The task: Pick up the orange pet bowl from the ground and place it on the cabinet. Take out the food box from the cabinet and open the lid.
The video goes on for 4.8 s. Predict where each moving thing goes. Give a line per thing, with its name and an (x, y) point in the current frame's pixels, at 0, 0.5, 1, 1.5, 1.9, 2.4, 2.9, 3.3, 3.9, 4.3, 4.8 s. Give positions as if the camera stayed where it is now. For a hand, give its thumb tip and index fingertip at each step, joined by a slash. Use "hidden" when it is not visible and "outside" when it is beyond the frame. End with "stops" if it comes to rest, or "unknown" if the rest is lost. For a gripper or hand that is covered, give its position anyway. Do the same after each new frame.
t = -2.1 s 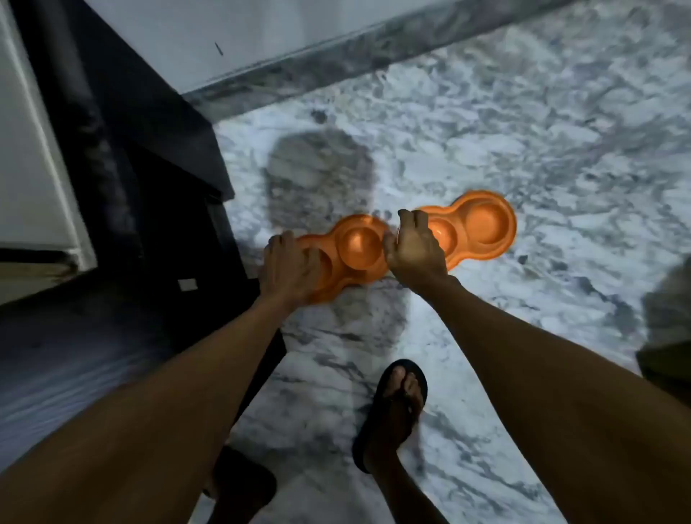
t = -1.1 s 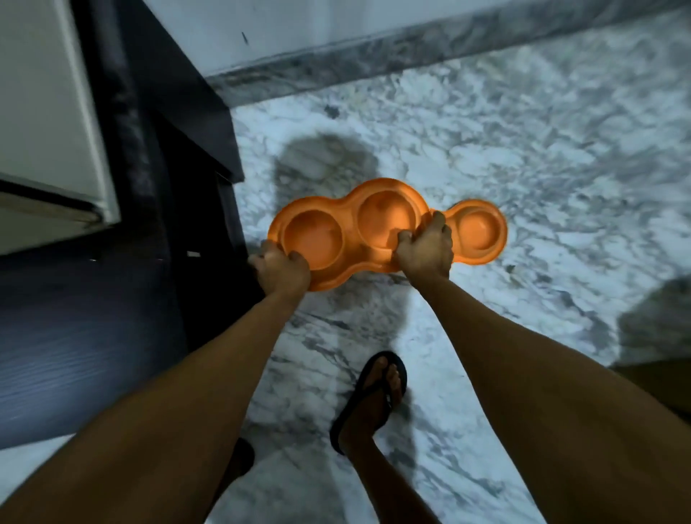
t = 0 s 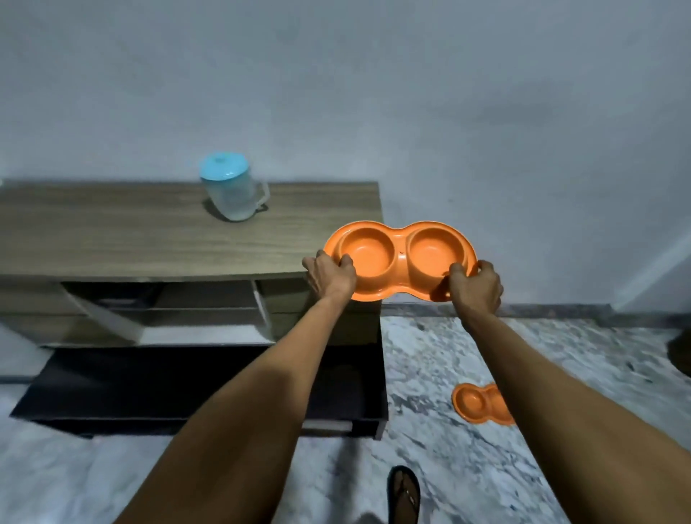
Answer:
orange double pet bowl: (401, 259) (211, 240) (160, 234) (164, 231) stops
clear plastic food box: hidden hidden hidden hidden hidden (109, 300) (109, 300) (127, 299) (65, 324) outside (13, 222)
blue-rimmed food box lid with sticker: hidden hidden hidden hidden hidden hidden (117, 290) (127, 285) (71, 313) (3, 278) (22, 213)
left hand: (344, 254)/(330, 258) (153, 245)/(144, 253) (110, 229)/(107, 245) (123, 225)/(116, 238) (89, 227)/(87, 236) (26, 298)/(36, 307) (94, 298)/(100, 302) (106, 293)/(112, 297) (46, 322)/(56, 331) outside (3, 220)/(12, 228)
right hand: (458, 263)/(476, 264) (257, 230)/(280, 229) (195, 224)/(219, 226) (193, 224)/(214, 231) (180, 237)/(204, 244) (136, 292)/(154, 295) (148, 298)/(155, 300) (150, 286)/(158, 287) (102, 313)/(109, 310) (41, 277)/(52, 275) (52, 219)/(56, 218)

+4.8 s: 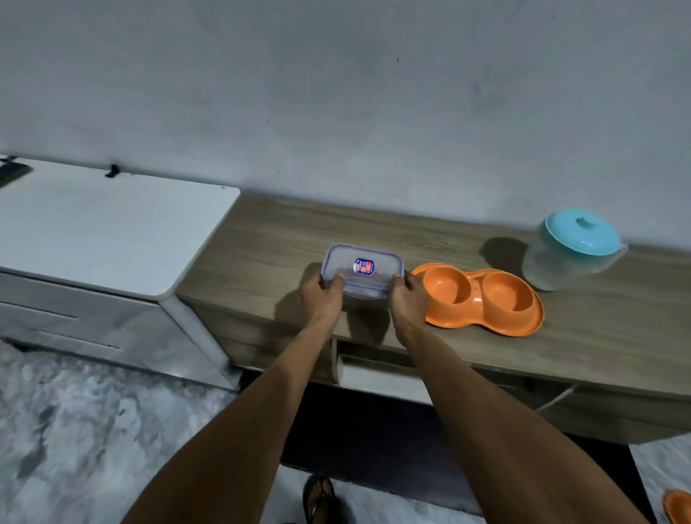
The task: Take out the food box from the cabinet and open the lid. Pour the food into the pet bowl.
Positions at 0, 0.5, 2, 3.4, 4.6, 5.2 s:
clear plastic food box: (363, 281) (351, 271) (352, 270) (350, 271) (351, 263) (350, 264)
blue-rimmed food box lid with sticker: (363, 267) (353, 260) (355, 262) (355, 262) (364, 234) (360, 236)
left hand: (341, 273)/(338, 280) (336, 272)/(331, 274) (344, 261)/(328, 274) (337, 262)/(335, 267) (327, 271)/(331, 273) (323, 267)/(325, 267)
right hand: (394, 278)/(386, 274) (383, 269)/(379, 265) (365, 229)/(370, 240) (386, 262)/(392, 276) (390, 233)/(395, 237) (380, 264)/(380, 270)

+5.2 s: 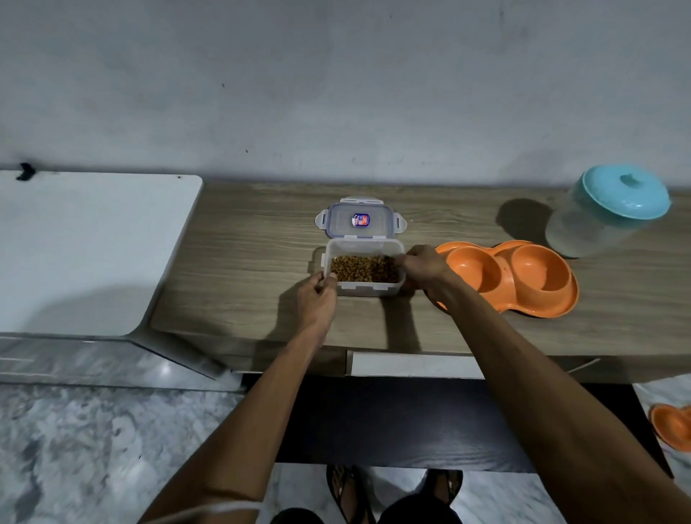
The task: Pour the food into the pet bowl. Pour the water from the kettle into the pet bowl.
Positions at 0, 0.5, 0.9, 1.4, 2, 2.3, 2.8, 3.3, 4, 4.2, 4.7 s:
clear plastic food box: (364, 267) (440, 233) (540, 236) (552, 240) (551, 240) (550, 241) (553, 240) (527, 213) (454, 210) stops
left hand: (331, 274)/(332, 271) (362, 265)/(356, 274) (472, 304)/(441, 269) (466, 309)/(437, 278) (464, 308)/(437, 279) (464, 308)/(437, 280) (466, 311)/(437, 282) (467, 311)/(438, 280) (464, 308)/(435, 270) (463, 307)/(435, 269) (538, 297)/(505, 248)
right hand: (396, 258)/(397, 265) (474, 227)/(478, 231) (560, 229)/(585, 236) (555, 240)/(587, 237) (550, 244)/(583, 236) (549, 245)/(582, 237) (556, 240)/(586, 234) (563, 207)/(569, 212) (491, 200)/(488, 201) (489, 202)/(486, 207) (630, 138)/(613, 152)

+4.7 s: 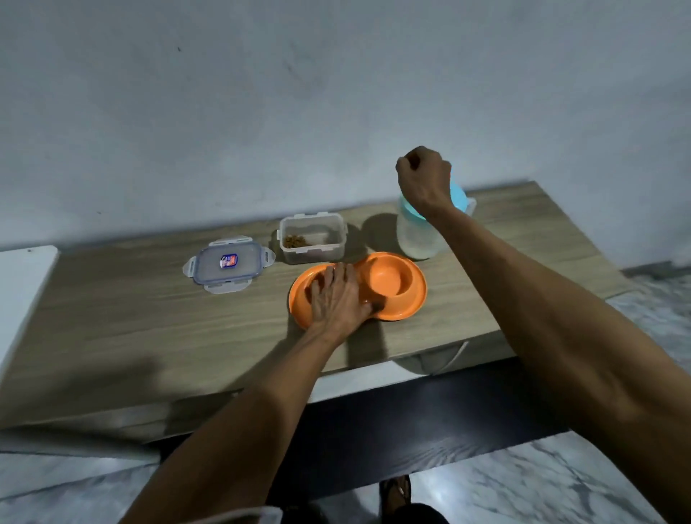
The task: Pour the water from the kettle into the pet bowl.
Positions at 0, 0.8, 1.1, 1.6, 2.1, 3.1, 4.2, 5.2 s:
clear pitcher with blue lid: (429, 221) (432, 216) (431, 219) (435, 226) (437, 228) (446, 225) stops
left hand: (379, 304)/(349, 264) (402, 293)/(362, 265) stops
right hand: (408, 159)/(405, 170) (465, 188)/(455, 203) (460, 189)/(460, 203) (453, 181)/(461, 200) (447, 182)/(459, 198) (454, 179)/(468, 194) (452, 179)/(464, 194) (461, 185)/(475, 195)

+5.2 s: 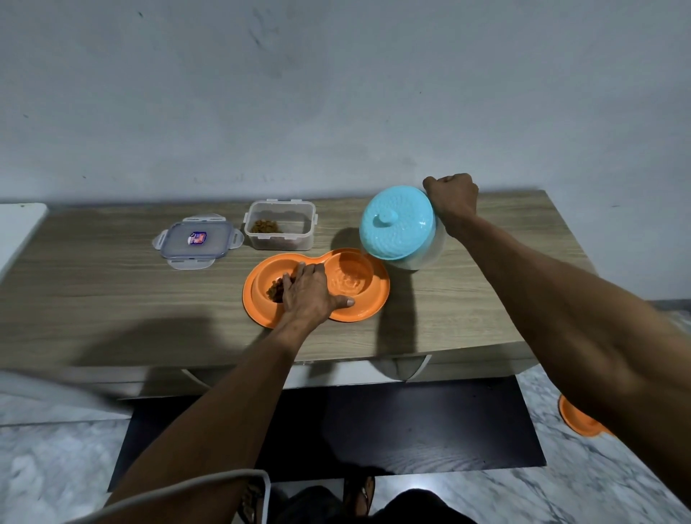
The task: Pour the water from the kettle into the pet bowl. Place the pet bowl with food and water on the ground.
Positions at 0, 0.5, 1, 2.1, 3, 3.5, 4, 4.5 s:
orange double pet bowl: (317, 286) (317, 286) (317, 286) (331, 297) outside outside outside (575, 364)
clear pitcher with blue lid: (403, 228) (406, 209) (400, 211) (393, 212) stops
left hand: (354, 299)/(322, 265) (353, 297)/(322, 262) (353, 297)/(322, 265) (283, 294)/(269, 309) (658, 396)/(598, 378) outside outside/(669, 366) (564, 365)/(552, 372)
right hand: (432, 187)/(442, 199) (441, 189)/(442, 195) (437, 190)/(434, 200) (377, 294)/(400, 303) outside outside outside (628, 370)/(629, 371)

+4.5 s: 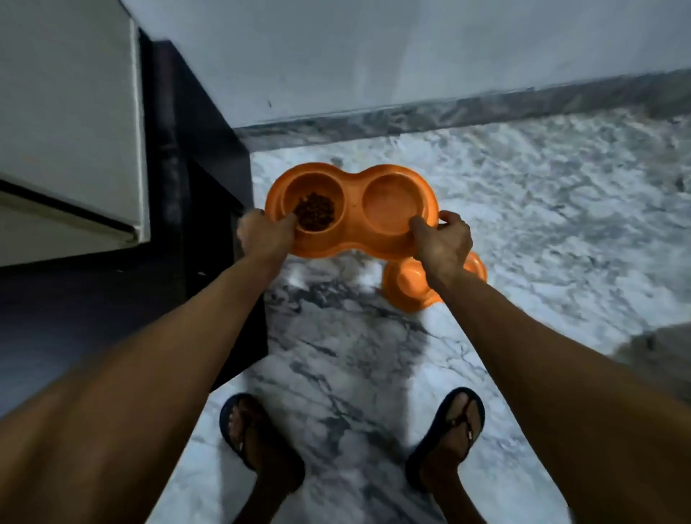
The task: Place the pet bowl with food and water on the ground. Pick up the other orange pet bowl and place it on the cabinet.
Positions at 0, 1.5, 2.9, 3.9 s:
orange double pet bowl: (353, 210) (326, 248) (335, 254) (335, 254)
orange double pet bowl: (432, 280) (432, 279) outside hidden
left hand: (292, 214)/(281, 229) (364, 266)/(348, 272) unknown
right hand: (410, 211)/(435, 213) (447, 251)/(456, 250) unknown

